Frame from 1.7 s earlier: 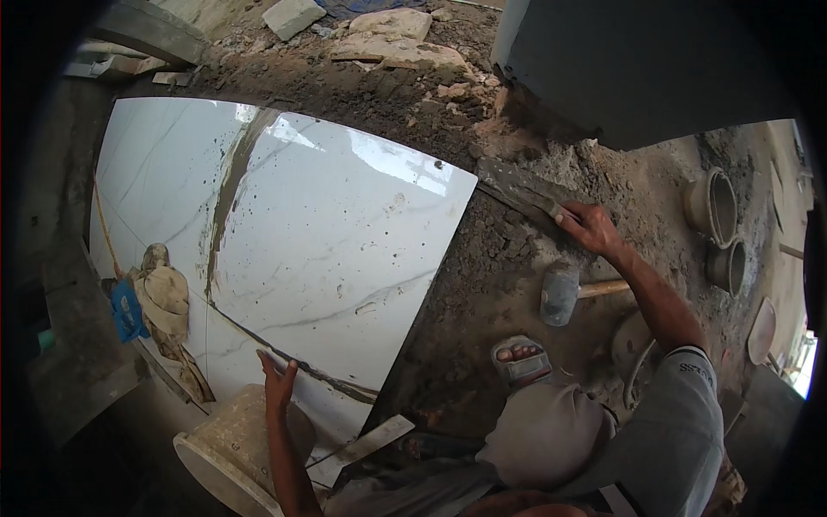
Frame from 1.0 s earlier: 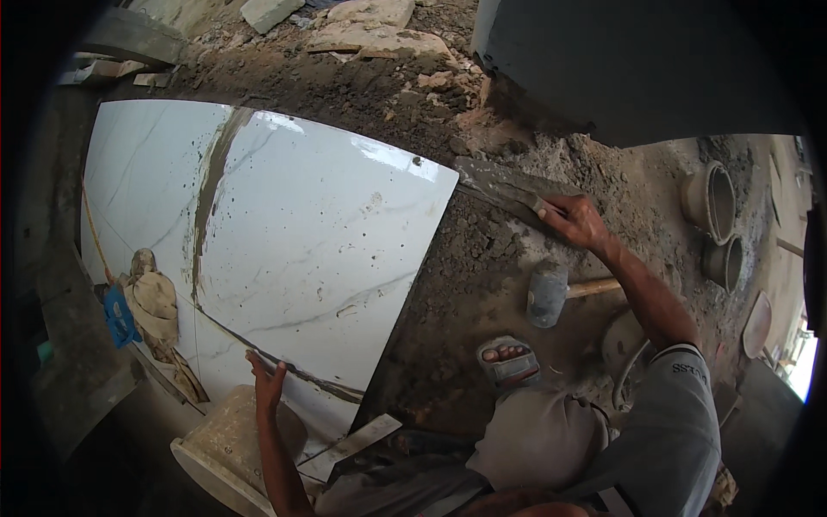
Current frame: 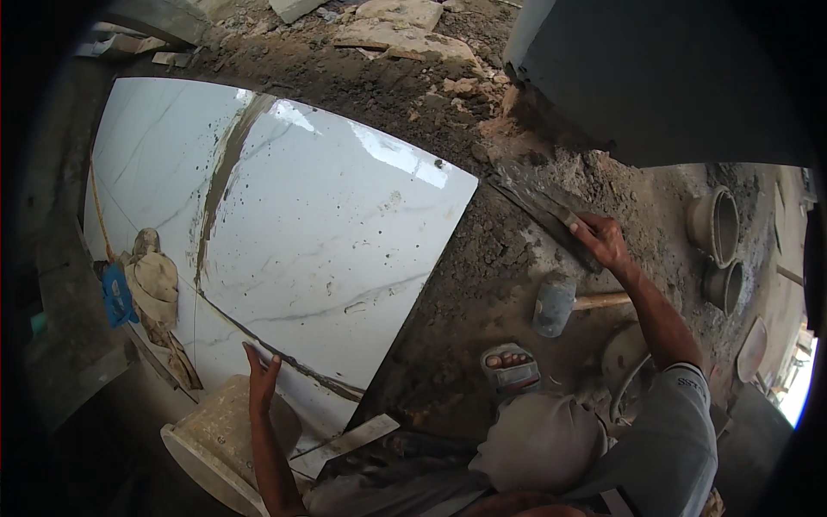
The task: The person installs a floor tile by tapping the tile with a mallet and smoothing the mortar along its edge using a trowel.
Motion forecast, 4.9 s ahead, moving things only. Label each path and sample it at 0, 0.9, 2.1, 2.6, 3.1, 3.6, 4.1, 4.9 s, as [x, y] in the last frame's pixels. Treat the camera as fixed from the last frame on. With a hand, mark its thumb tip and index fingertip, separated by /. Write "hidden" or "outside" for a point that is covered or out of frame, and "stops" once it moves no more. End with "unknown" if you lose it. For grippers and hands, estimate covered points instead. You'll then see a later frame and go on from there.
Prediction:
mortar-covered steel trowel: [545, 212] [521, 185] [499, 172] [513, 177] [521, 182] [497, 159] [521, 169] [500, 164]
right hand: [571, 223]/[568, 215] [549, 204]/[551, 196] [528, 193]/[532, 186] [538, 208]/[542, 201] [539, 210]/[544, 206] [512, 194]/[520, 188] [524, 202]/[531, 198] [507, 182]/[516, 176]

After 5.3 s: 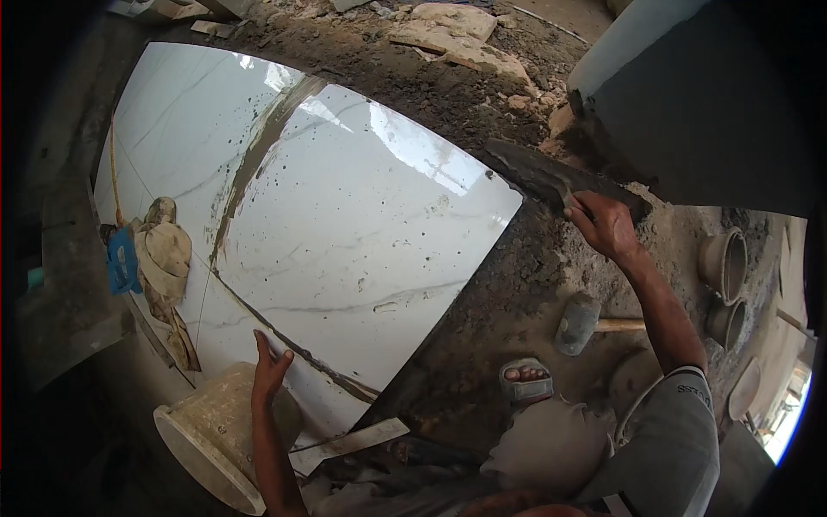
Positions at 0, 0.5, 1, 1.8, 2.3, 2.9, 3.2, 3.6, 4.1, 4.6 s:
mortar-covered steel trowel: [562, 184] [540, 161] [557, 186] [533, 160] [527, 160] [513, 155] [516, 158] [491, 150] [527, 148] [498, 141]
right hand: [563, 206]/[567, 202] [551, 195]/[558, 192] [561, 213]/[570, 202] [537, 189]/[548, 182] [538, 192]/[547, 186] [531, 188]/[539, 182] [540, 196]/[547, 189] [509, 183]/[519, 178] [532, 161]/[539, 160] [497, 158]/[507, 153]

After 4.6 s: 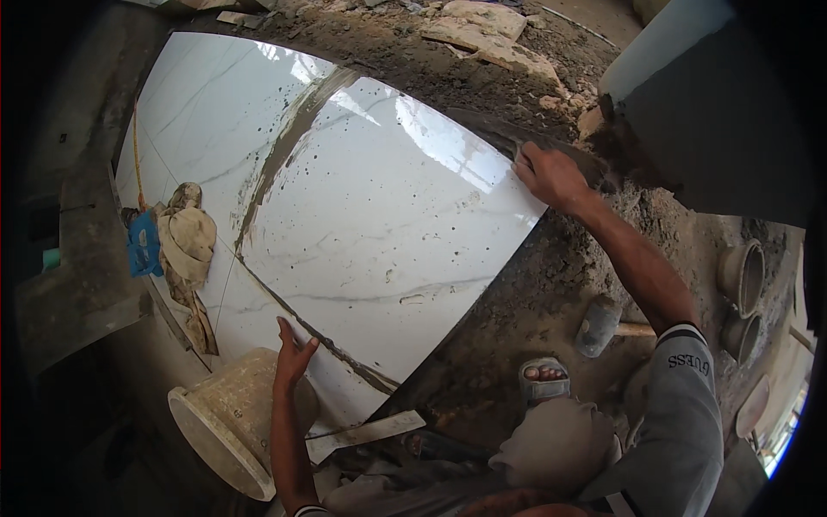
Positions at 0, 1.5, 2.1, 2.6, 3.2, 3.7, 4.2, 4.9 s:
mortar-covered steel trowel: [519, 142] [587, 199] [617, 243] [564, 289] [572, 289] [621, 245] [621, 202] [632, 260]
right hand: [518, 159]/[528, 155] [594, 225]/[603, 219] [632, 249]/[637, 253] [576, 306]/[584, 307] [567, 288]/[575, 307] [621, 272]/[618, 248] [590, 220]/[588, 199] [609, 290]/[622, 292]

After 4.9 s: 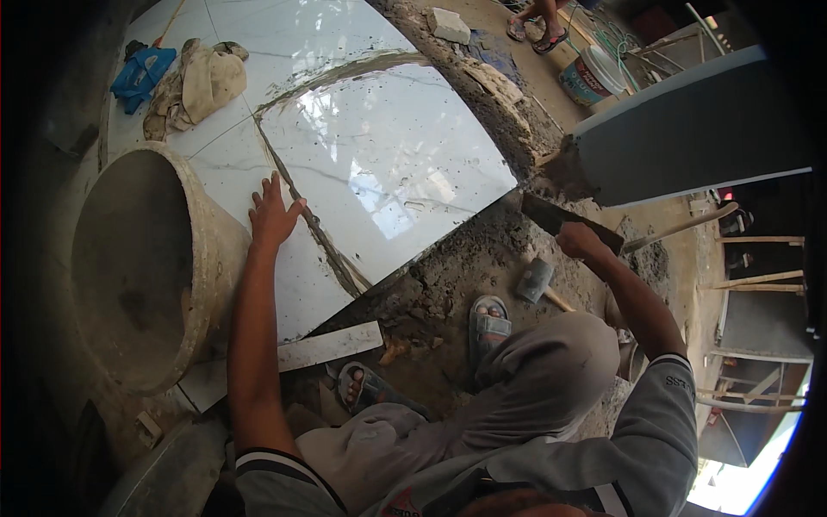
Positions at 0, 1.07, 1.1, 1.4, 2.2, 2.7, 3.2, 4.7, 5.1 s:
mortar-covered steel trowel: [569, 224] [487, 286] [487, 288] [494, 260] [509, 262] [525, 244] [521, 239] [517, 250] [521, 250]
right hand: [551, 243]/[558, 248] [483, 251]/[485, 266] [486, 254]/[488, 269] [492, 241]/[490, 253] [512, 250]/[515, 268] [523, 231]/[520, 242] [523, 224]/[518, 234] [518, 239]/[518, 252] [521, 240]/[522, 253]

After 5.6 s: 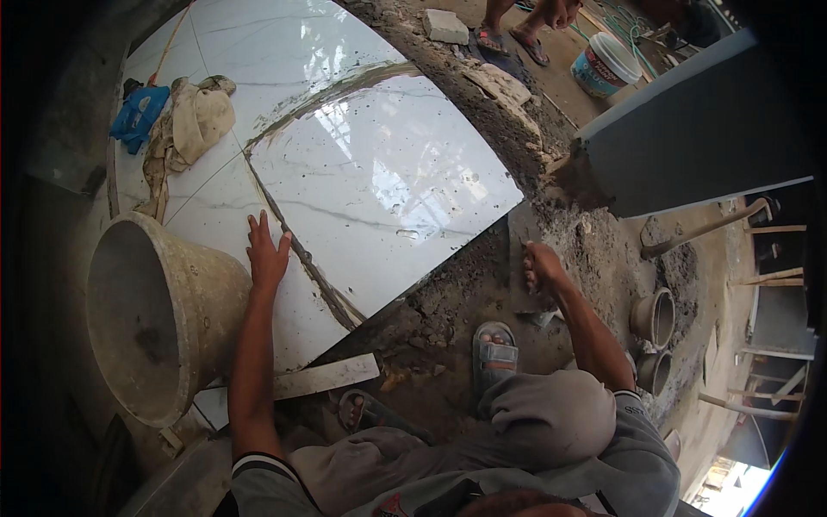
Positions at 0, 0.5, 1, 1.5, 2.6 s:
mortar-covered steel trowel: [530, 258] [503, 287] [541, 273] [543, 230] [541, 221]
left hand: [286, 235]/[260, 213] [283, 237]/[258, 215] [280, 238]/[254, 217] [279, 264]/[247, 236] [278, 275]/[239, 235]
right hand: [526, 246]/[527, 260] [508, 272]/[512, 286] [541, 270]/[544, 284] [554, 232]/[555, 237] [547, 217]/[547, 221]

